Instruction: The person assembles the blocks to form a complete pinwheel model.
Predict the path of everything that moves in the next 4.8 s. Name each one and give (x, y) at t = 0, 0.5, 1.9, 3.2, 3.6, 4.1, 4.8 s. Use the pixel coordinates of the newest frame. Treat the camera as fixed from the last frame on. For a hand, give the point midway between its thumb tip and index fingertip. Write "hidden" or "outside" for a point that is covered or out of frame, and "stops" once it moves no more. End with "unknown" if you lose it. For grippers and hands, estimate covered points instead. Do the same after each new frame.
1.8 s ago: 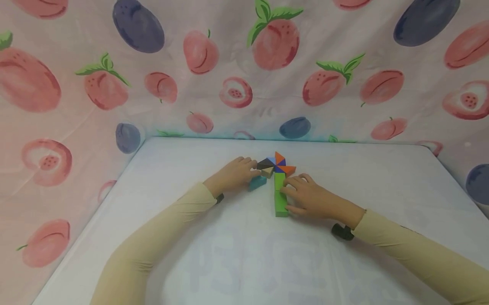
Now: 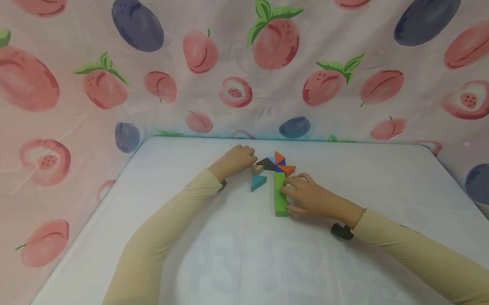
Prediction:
teal triangular block: (258, 181) (258, 183) (271, 177) stops
left hand: (252, 164) (260, 180) (272, 172) (253, 167) (258, 168) stops

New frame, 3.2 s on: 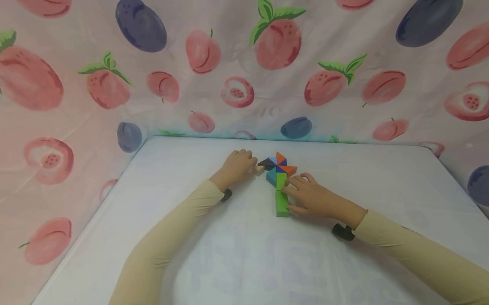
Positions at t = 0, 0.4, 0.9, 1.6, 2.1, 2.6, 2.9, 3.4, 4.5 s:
tan triangular block: (260, 169) (262, 170) (261, 170) (258, 172) (262, 171) (265, 170) (264, 170) hidden (271, 168)
left hand: (255, 167) (259, 168) (258, 169) (261, 169) (260, 171) (263, 173) (261, 172) (265, 171) (268, 171)

